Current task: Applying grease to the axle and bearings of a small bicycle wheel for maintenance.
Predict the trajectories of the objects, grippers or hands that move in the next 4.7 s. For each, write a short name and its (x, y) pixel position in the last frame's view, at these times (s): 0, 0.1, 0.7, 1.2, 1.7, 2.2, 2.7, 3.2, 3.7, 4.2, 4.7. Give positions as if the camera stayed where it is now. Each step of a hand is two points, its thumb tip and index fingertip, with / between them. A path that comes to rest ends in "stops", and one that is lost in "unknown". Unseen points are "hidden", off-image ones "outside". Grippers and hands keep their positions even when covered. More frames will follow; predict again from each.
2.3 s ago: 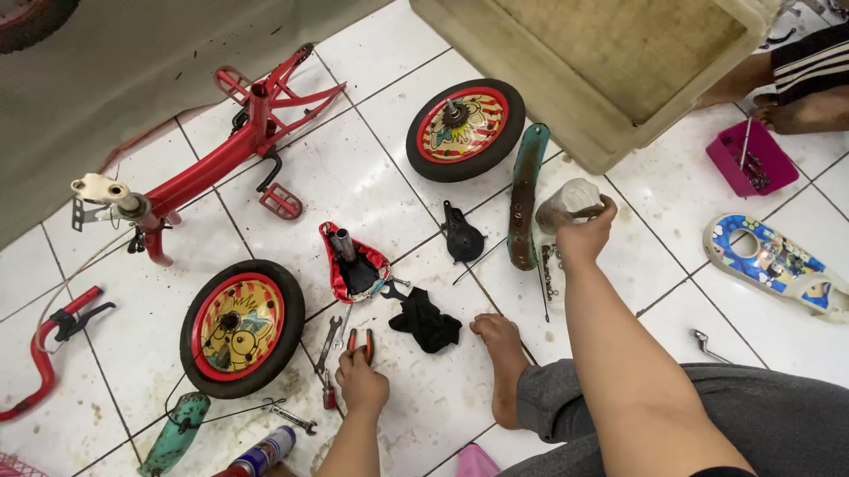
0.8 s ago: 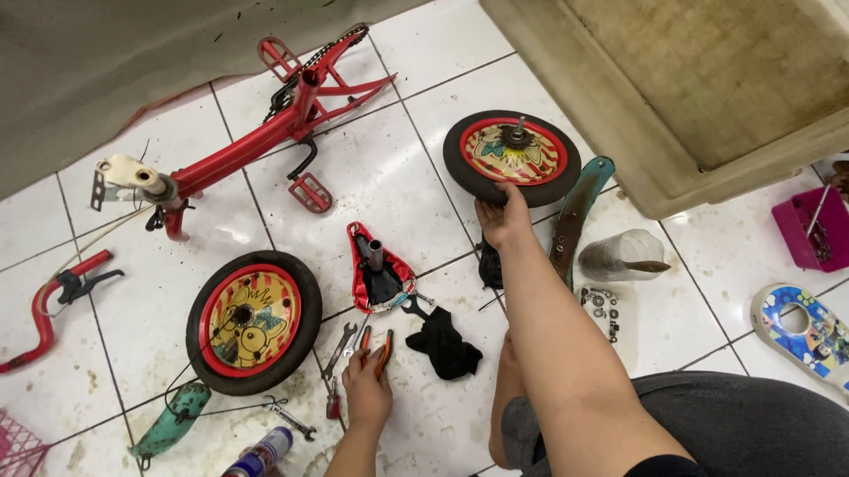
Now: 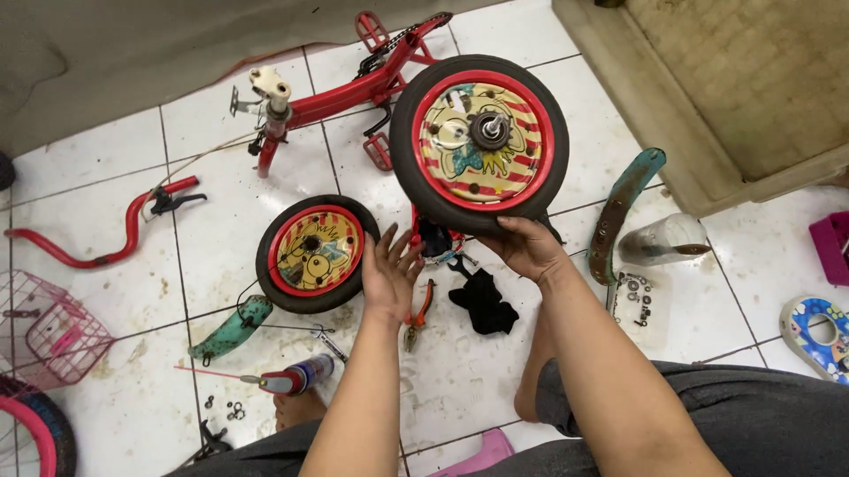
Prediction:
small red cartoon wheel with sprocket: (479, 143) (460, 161) (429, 312) (434, 288) (427, 257) stops
clear plastic cup: (662, 240) (662, 240) (662, 240) (662, 240) (662, 240) (662, 240) (644, 244) (615, 168) (485, 190) stops
small wooden-handled brush: (682, 249) (682, 249) (682, 249) (682, 249) (682, 249) (682, 249) (661, 253) (633, 165) (504, 185) (497, 164) (495, 164)
left hand: (367, 230)/(395, 223) (355, 220)/(381, 207) (393, 350)/(383, 330) (407, 320)/(396, 307) (403, 273)/(383, 278) (397, 271)/(376, 271) (391, 277)/(371, 274) (395, 276)/(373, 277) (392, 284)/(371, 286) (391, 281)/(372, 285) (388, 276)/(355, 279)
right hand: (501, 222)/(492, 205) (496, 243)/(487, 224) (486, 356)/(471, 337) (481, 324)/(483, 298) (475, 280)/(494, 265) (651, 257)/(678, 276) (673, 247)/(679, 251) (635, 163)/(649, 156) (499, 182)/(503, 174) (499, 149)/(502, 145) (502, 153)/(503, 150)

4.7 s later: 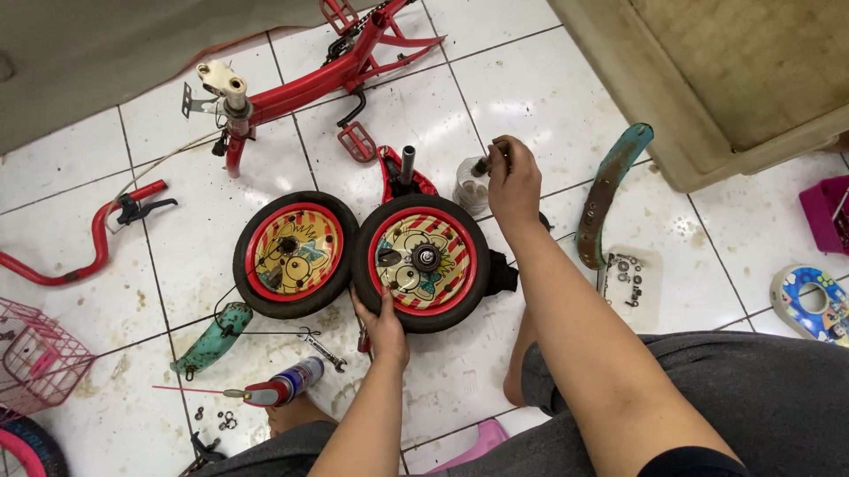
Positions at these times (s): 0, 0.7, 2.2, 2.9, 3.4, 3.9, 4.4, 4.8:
small wooden-handled brush: (488, 160) (500, 165) (414, 237) (426, 235) (436, 230) (428, 239) (433, 234) (445, 240)
left hand: (382, 280)/(349, 284) (381, 288)/(358, 292) (391, 284)/(381, 292) stops
right hand: (496, 146)/(496, 142) (518, 141)/(518, 139) (419, 232)/(420, 226) (424, 224)/(430, 226) (434, 215)/(440, 222) (423, 226)/(427, 231) (432, 216)/(436, 223) (437, 229)/(443, 235)

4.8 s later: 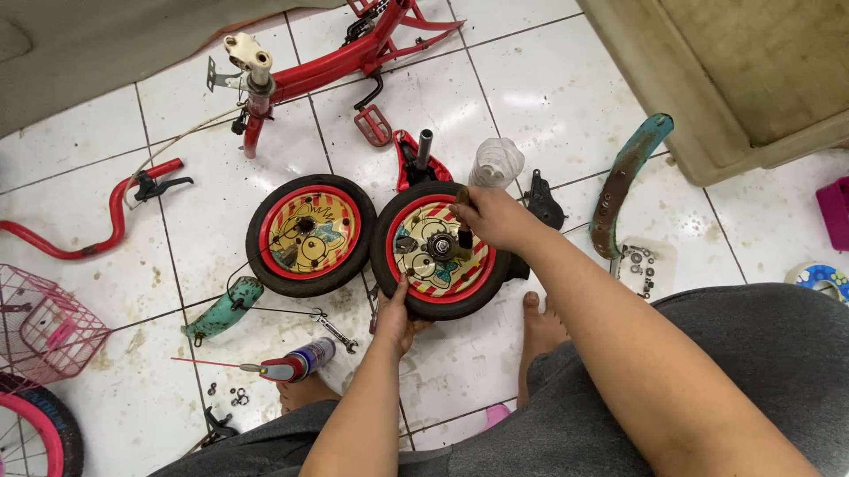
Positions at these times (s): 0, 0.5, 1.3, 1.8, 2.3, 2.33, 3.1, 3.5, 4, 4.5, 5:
small wooden-handled brush: (464, 219) (468, 205) (441, 225) (450, 220) (463, 211) (464, 208) (461, 210) (462, 208) (468, 206) (462, 207) (435, 227)
right hand: (454, 210)/(460, 217) (463, 191)/(469, 202) (439, 230)/(443, 227) (453, 223)/(453, 224) (459, 213)/(461, 218) (459, 212)/(461, 217) (457, 199)/(460, 207) (459, 195)/(461, 203) (468, 192)/(469, 201) (458, 197)/(460, 203) (436, 230)/(425, 222)

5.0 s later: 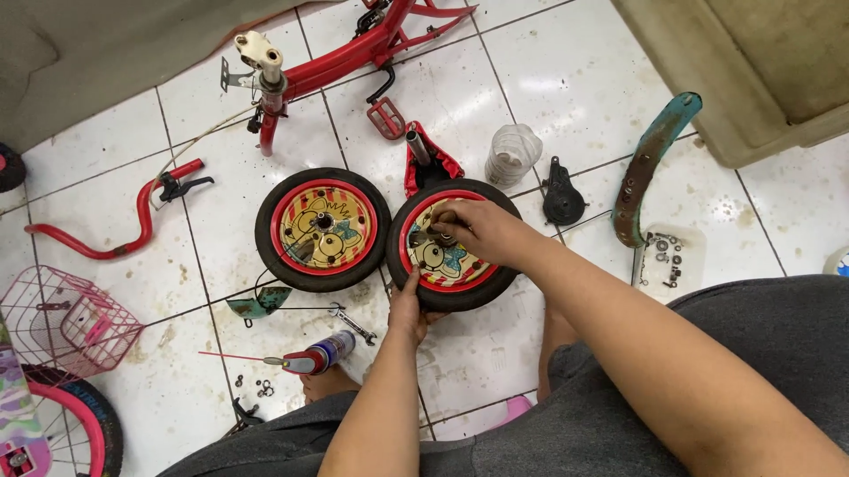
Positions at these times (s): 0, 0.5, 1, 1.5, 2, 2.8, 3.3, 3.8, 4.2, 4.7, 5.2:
small wooden-handled brush: (442, 224) (466, 207) (467, 205) (462, 216) (465, 207) (474, 193) (453, 217) (454, 216) (465, 205) stops
right hand: (443, 227)/(432, 218) (460, 198)/(463, 204) (467, 193)/(466, 197) (459, 199)/(460, 209) (460, 192)/(463, 199) (469, 189)/(470, 190) (446, 206)/(450, 213) (449, 207)/(451, 212) (457, 194)/(461, 197) stops

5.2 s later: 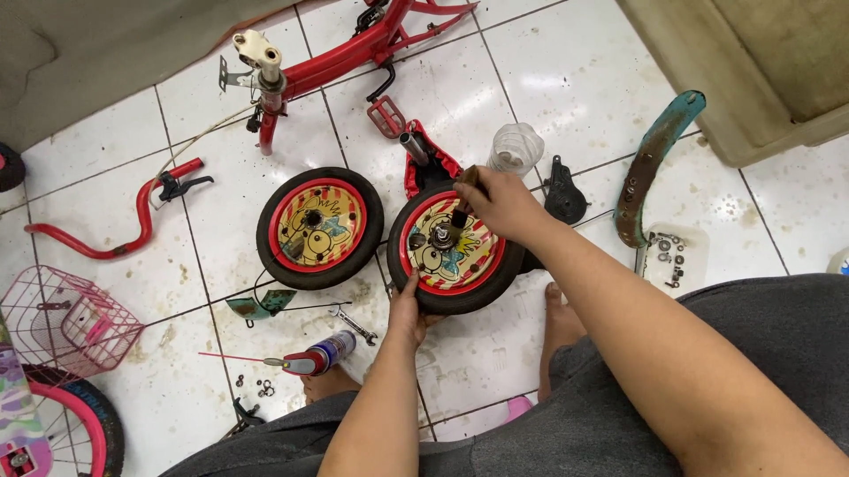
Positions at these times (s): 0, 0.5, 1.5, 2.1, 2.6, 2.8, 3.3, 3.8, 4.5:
small wooden-handled brush: (463, 204) (459, 210) (468, 205) (471, 209) (470, 203) (471, 198) (469, 183) (435, 240) (430, 211)
left hand: (414, 267)/(410, 276) (415, 268)/(411, 277) (430, 263)/(414, 271) (428, 264)/(414, 272) (433, 261)/(417, 270) (436, 263)/(418, 270) (433, 260)/(418, 269) (410, 248)/(408, 266) (408, 263)/(414, 270)
right hand: (457, 189)/(463, 196) (454, 193)/(458, 203) (461, 189)/(465, 197) (467, 189)/(471, 197) (468, 185)/(473, 193) (464, 179)/(470, 185) (468, 171)/(470, 172) (436, 236)/(435, 237) (429, 217)/(421, 210)

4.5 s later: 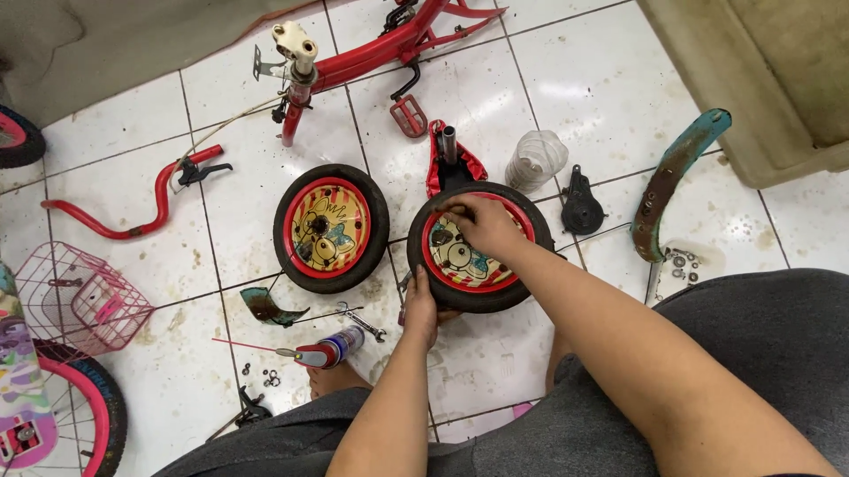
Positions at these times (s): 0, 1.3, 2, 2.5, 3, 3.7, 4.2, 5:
small wooden-handled brush: (451, 209) (482, 190) (507, 187) (514, 192) (521, 197) (527, 204) (528, 201) (508, 238)
right hand: (449, 215)/(441, 208) (486, 189)/(480, 184) (505, 195)/(504, 193) (508, 198)/(514, 197) (517, 204)/(519, 204) (522, 204)/(522, 202) (524, 197)/(527, 201) (499, 224)/(500, 229)

